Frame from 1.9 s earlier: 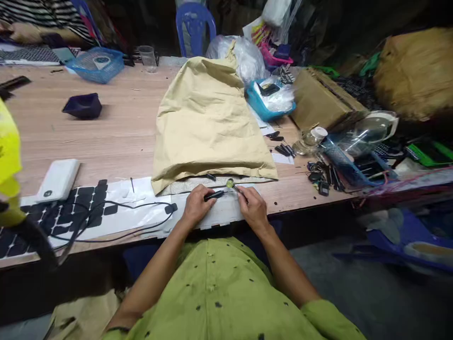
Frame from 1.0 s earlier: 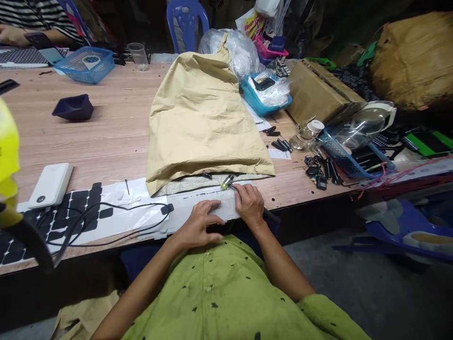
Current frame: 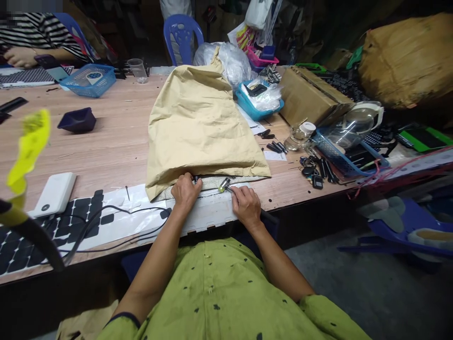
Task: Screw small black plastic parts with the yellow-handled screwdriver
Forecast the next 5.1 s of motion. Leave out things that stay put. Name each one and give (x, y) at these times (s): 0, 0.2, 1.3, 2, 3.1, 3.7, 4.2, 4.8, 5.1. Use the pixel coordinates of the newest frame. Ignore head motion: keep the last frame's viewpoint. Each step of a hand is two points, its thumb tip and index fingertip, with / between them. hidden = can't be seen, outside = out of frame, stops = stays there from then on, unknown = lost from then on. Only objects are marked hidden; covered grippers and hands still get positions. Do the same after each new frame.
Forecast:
small black plastic part: (195, 178) (198, 184) (209, 196) (211, 197) hidden hidden hidden hidden hidden
left hand: (197, 179)/(193, 180) (197, 189)/(197, 188) (208, 198)/(210, 196) (208, 199)/(210, 197) (198, 186)/(198, 188) (192, 178)/(193, 171) (208, 196)/(210, 192) stops
right hand: (234, 194)/(229, 188) (234, 193)/(229, 188) (230, 200)/(221, 195) (240, 189)/(234, 184) (237, 191)/(232, 184) (235, 191)/(230, 185) (237, 190)/(231, 184) (232, 200)/(224, 193) (231, 200)/(223, 194)

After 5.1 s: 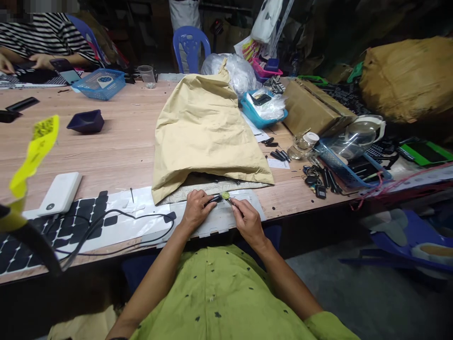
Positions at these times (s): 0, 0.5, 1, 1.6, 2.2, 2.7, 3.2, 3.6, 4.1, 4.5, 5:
small hammer with yellow-green tip: (229, 199) (229, 195) (235, 191) (235, 191) (233, 192) (234, 192) (229, 198) (226, 199) (232, 191) stops
small black plastic part: (214, 199) (215, 200) (218, 217) (212, 227) hidden hidden hidden hidden hidden hidden hidden
small black plastic part: hidden hidden hidden hidden hidden (207, 199) (211, 199) (211, 200) (212, 200) (217, 218) hidden
left hand: (214, 202)/(214, 199) (215, 202)/(216, 199) (219, 219)/(219, 214) (220, 228)/(219, 224) (203, 183)/(201, 180) (208, 202)/(209, 199) (212, 201)/(213, 198) (212, 202)/(214, 199) (212, 203)/(214, 199) (217, 221)/(218, 217) (215, 244)/(219, 240)
right hand: (233, 206)/(225, 200) (236, 202)/(228, 195) (241, 197)/(236, 192) (240, 197)/(236, 192) (238, 197)/(234, 192) (240, 197)/(235, 191) (233, 204)/(226, 199) (231, 205)/(223, 199) (239, 198)/(232, 191) stops

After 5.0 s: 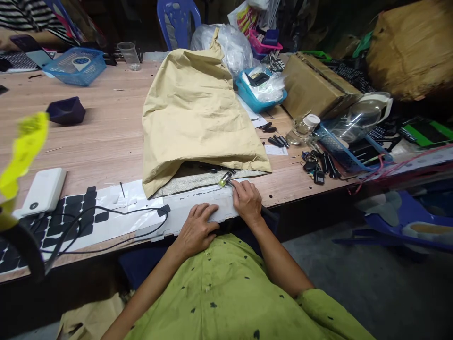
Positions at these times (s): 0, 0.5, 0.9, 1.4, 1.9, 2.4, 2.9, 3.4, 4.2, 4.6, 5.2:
small hammer with yellow-green tip: (229, 181) (228, 183) (227, 183) (229, 182) (229, 192) (220, 195) (233, 176) (228, 178) (225, 178) (224, 178) (231, 178)
small black plastic part: hidden (210, 171) (207, 181) (207, 193) (210, 192) (207, 192) (210, 184) (207, 186) hidden hidden hidden
left hand: (213, 233)/(217, 230) (207, 177)/(211, 171) (207, 184)/(208, 181) (208, 194)/(208, 191) (209, 195)/(212, 192) (210, 194)/(212, 191) (205, 184)/(207, 192) (201, 183)/(203, 196) (195, 182)/(201, 181) (188, 170)/(189, 168) (207, 192)/(209, 188)
right hand: (235, 188)/(230, 182) (234, 187)/(229, 182) (233, 188)/(228, 182) (235, 187)/(230, 182) (233, 199)/(225, 192) (225, 201)/(217, 194) (237, 182)/(232, 177) (234, 183)/(229, 177) (230, 184)/(226, 178) (228, 184)/(225, 177) (235, 185)/(229, 178)

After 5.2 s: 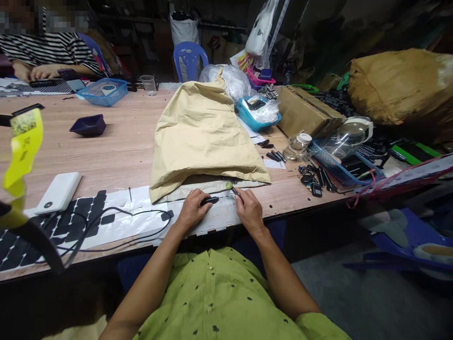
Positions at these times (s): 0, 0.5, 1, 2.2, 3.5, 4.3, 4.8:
small hammer with yellow-green tip: (233, 189) (227, 198) (218, 204) (229, 191) (230, 191) (222, 202) (233, 194)
left hand: (209, 202)/(211, 199) (210, 203)/(213, 200) (210, 203)/(213, 201) (216, 190)/(220, 188) (206, 203)/(207, 201) (209, 205)/(213, 201) (209, 205)/(213, 201)
right hand: (237, 196)/(231, 189) (231, 206)/(223, 197) (223, 209)/(215, 201) (234, 198)/(229, 191) (236, 197)/(229, 190) (227, 210)/(218, 201) (238, 200)/(232, 193)

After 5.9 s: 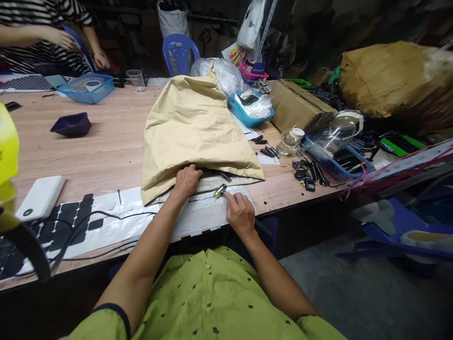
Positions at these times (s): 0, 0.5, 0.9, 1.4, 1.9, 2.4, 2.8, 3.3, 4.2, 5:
small hammer with yellow-green tip: (224, 194) (223, 194) (227, 192) (220, 197) (219, 195) (227, 191) (227, 191) (225, 191) (230, 190) (215, 201)
small black plastic part: hidden (209, 196) (204, 199) (205, 198) (206, 198) (206, 205) hidden hidden hidden hidden
left hand: (194, 177)/(201, 177) (208, 202)/(210, 197) (201, 202)/(204, 197) (203, 202)/(206, 197) (204, 202)/(207, 197) (206, 208)/(207, 204) (207, 246)/(213, 241) (192, 177)/(183, 184) (205, 201)/(206, 198) (206, 202)/(209, 199)
right hand: (230, 201)/(223, 194) (228, 200)/(222, 193) (232, 198)/(225, 191) (225, 203)/(217, 196) (224, 201)/(216, 194) (234, 197)/(228, 190) (233, 198)/(227, 191) (231, 197)/(226, 190) (234, 196)/(227, 189) (220, 207)/(211, 201)

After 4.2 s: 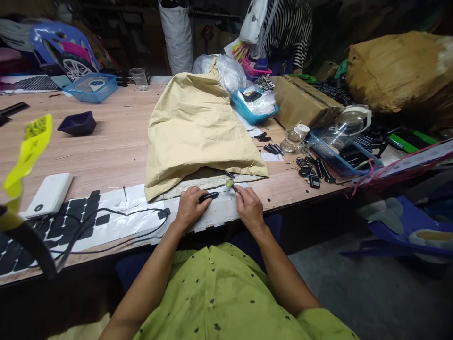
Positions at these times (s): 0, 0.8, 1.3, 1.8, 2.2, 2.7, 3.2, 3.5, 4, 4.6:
small hammer with yellow-green tip: (233, 187) (218, 199) (229, 186) (229, 186) (228, 186) (224, 188) (219, 193) (219, 196) (225, 190) (214, 196)
small black plastic part: (210, 195) (206, 198) (211, 198) (219, 234) hidden hidden hidden hidden hidden hidden
small black plastic part: (230, 174) (230, 174) (230, 174) (230, 174) (230, 174) (229, 170) (210, 172) (207, 179) (205, 194) (201, 195)
left hand: (208, 198)/(209, 195) (209, 199)/(211, 196) (209, 198)/(210, 197) (214, 234)/(218, 231) (212, 212)/(216, 210) (228, 168)/(224, 168) (210, 174)/(209, 169) (202, 185)/(208, 177) (205, 197)/(208, 192) (207, 196)/(210, 193)
right hand: (237, 193)/(230, 186) (222, 204)/(214, 198) (235, 191)/(230, 185) (234, 192)/(229, 186) (233, 192)/(228, 186) (229, 194)/(223, 187) (227, 198)/(220, 193) (228, 199)/(219, 193) (231, 198)/(222, 190) (220, 202)/(211, 196)

